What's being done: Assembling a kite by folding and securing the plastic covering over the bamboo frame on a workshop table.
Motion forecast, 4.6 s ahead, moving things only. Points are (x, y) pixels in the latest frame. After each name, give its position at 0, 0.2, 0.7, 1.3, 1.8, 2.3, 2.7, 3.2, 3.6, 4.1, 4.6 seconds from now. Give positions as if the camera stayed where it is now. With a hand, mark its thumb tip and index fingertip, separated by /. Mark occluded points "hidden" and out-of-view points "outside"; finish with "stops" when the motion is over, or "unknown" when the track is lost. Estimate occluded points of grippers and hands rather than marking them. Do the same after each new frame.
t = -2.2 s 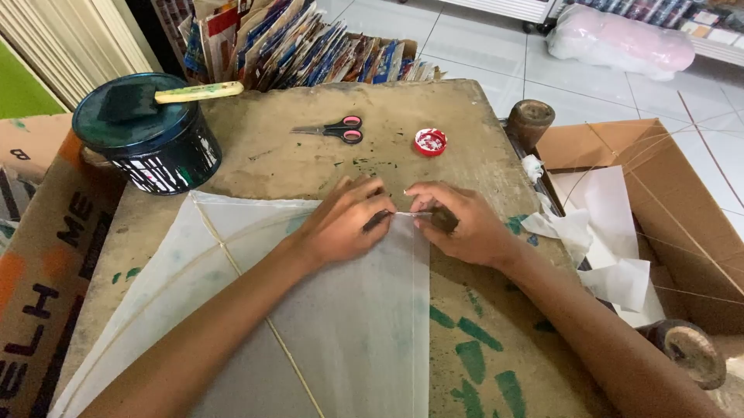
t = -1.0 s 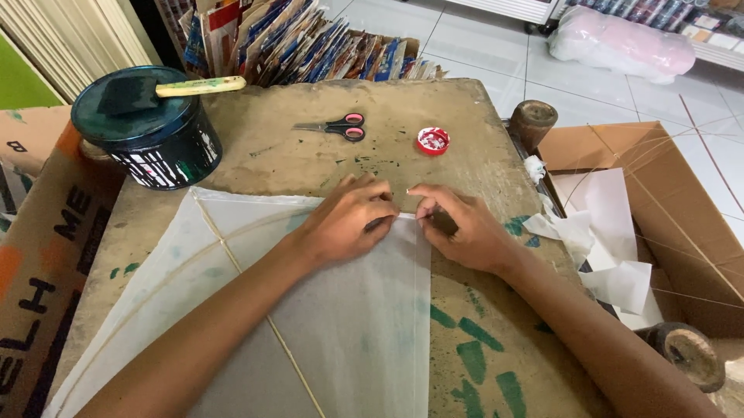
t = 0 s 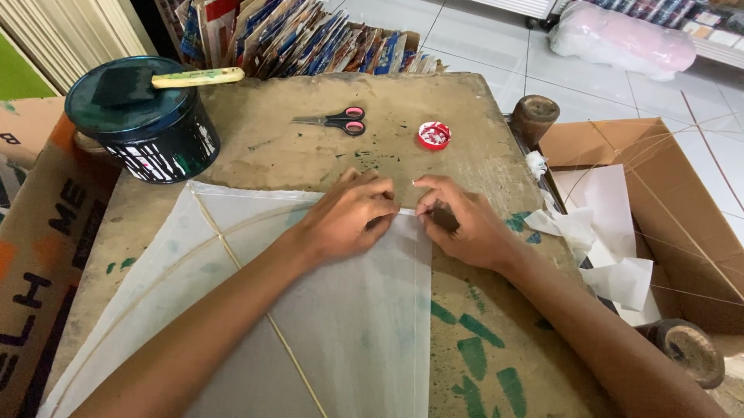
left hand: (390, 216)/(388, 221) (390, 216)/(388, 222) (388, 215)/(387, 222) (390, 215)/(385, 221) (390, 214)/(385, 220) (376, 215)/(384, 207) (355, 210)/(375, 195) (300, 208)/(316, 193) (254, 223)/(265, 197) (242, 232)/(228, 200) (241, 231)/(203, 195)
right hand: (424, 220)/(415, 185) (423, 221)/(415, 184) (454, 219)/(437, 182) (431, 225)/(409, 184) (427, 226)/(407, 185) (423, 221)/(412, 183) (396, 226)/(390, 174) (357, 220)/(345, 169) (337, 215)/(318, 168) (332, 213)/(313, 169) (332, 213)/(314, 172)

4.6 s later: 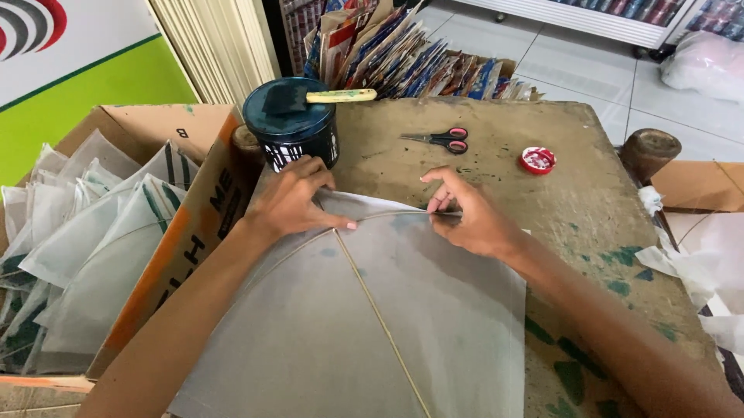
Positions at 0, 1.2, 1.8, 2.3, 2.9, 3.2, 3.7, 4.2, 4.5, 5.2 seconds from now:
white plastic kite with bamboo frame: (378, 316) (378, 311) (377, 315) (378, 323) (382, 329) (377, 336) (382, 353) (398, 393) (385, 389) (364, 65)
left hand: (353, 227)/(327, 193) (366, 225)/(363, 200) (365, 224)/(363, 198) (387, 216)/(391, 215) (387, 211)/(392, 218) (390, 215)/(397, 218) (604, 317)/(574, 230) (594, 261)/(585, 265) (628, 227)/(611, 236) (669, 174)/(711, 139)
right hand: (433, 222)/(422, 183) (408, 212)/(397, 169) (420, 215)/(413, 174) (538, 237)/(515, 194) (538, 246)/(529, 201) (538, 225)/(540, 192) (569, 200)/(576, 136) (557, 224)/(586, 136) (615, 209)/(669, 125) (633, 231)/(673, 164)

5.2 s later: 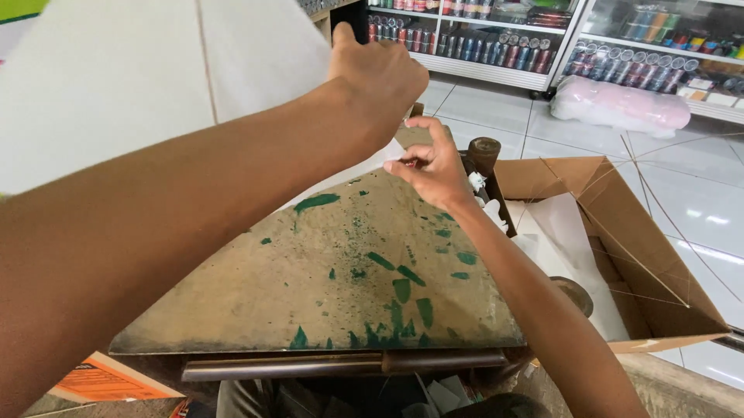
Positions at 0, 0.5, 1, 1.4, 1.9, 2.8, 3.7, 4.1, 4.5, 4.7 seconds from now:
white plastic kite with bamboo frame: (203, 75) (270, 114) (310, 118) (303, 130) (316, 176) (310, 188) stops
left hand: (365, 121)/(386, 106) (393, 173)/(416, 178) (310, 241)/(318, 232) (290, 252)/(305, 236) (287, 282)/(306, 257) (280, 291)/(306, 256) (275, 316)/(298, 269) (273, 316)/(299, 272) (268, 314)/(296, 274) (253, 315)/(281, 276)
right hand: (386, 164)/(404, 128) (395, 212)/(402, 176) (404, 235)/(404, 181) (405, 236)/(396, 181) (413, 254)/(408, 201) (370, 243)/(371, 233) (315, 286)/(301, 252) (318, 290)/(300, 251) (322, 286)/(306, 244) (341, 279)/(328, 237)

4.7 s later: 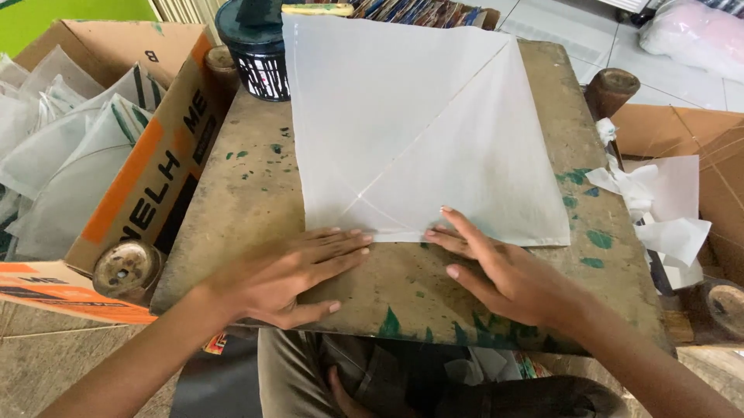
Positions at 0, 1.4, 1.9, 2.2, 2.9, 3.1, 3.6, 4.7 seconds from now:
left hand: (338, 302)/(372, 253) (313, 262)/(315, 247) (314, 266)/(313, 251) (318, 272)/(341, 250) (323, 272)/(347, 253) (323, 272)/(351, 255) (381, 286)/(402, 260) (477, 131)/(483, 119)
right hand: (455, 269)/(440, 208) (358, 263)/(342, 235) (359, 262)/(343, 232) (362, 260)/(345, 234) (389, 267)/(373, 230) (415, 260)/(406, 222) (435, 262)/(426, 217) (534, 60)/(569, 41)

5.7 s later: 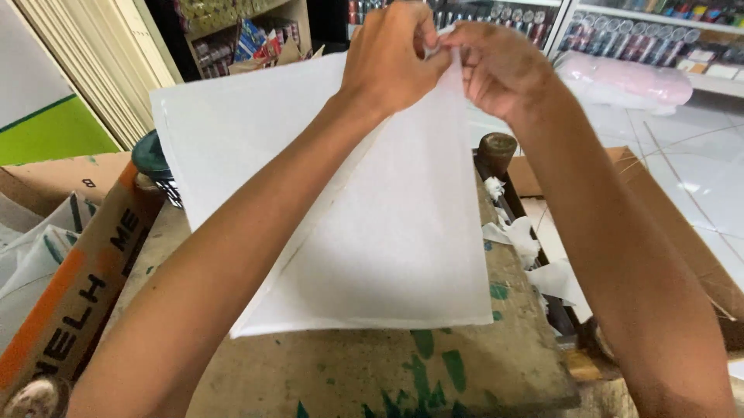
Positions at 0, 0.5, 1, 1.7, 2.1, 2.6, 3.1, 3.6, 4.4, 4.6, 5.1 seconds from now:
white plastic kite with bamboo frame: (343, 197) (430, 134) (433, 142) (333, 274) (342, 291) (356, 292) (348, 294) (348, 292) (342, 289) (340, 286) (341, 293)
right hand: (438, 45)/(457, 41) (519, 4)/outside (409, 9)/outside (329, 213)/(327, 184) (400, 204)/(400, 184) (450, 193)/(445, 179) (441, 203)/(441, 182) (442, 203)/(441, 181) (445, 249)/(433, 224) (466, 299)/(445, 274) (477, 360)/(455, 337)

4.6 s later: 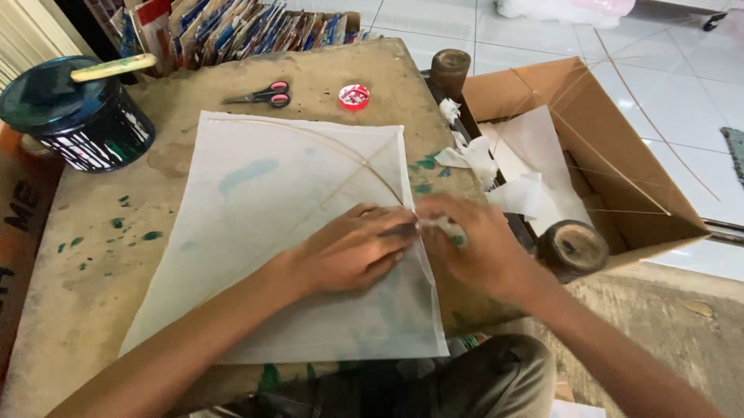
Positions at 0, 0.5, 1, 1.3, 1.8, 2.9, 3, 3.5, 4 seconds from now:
white plastic kite with bamboo frame: (296, 232) (298, 239) (293, 241) (292, 240) (307, 237) (283, 234) (281, 236) (300, 237) (307, 244)
left hand: (400, 255)/(419, 241) (404, 279)/(427, 259) (402, 289)/(426, 272) (400, 290)/(426, 270) (381, 222)/(401, 198) (369, 188)/(369, 189) (372, 194)/(369, 197) (384, 250)/(393, 263) (369, 153)/(367, 144)
right hand: (433, 226)/(409, 202) (450, 284)/(425, 265) (454, 306)/(423, 274) (460, 303)/(427, 266) (430, 211)/(418, 175) (390, 140)/(377, 121) (391, 141)/(378, 122) (379, 144)/(374, 125) (386, 149)/(375, 118)

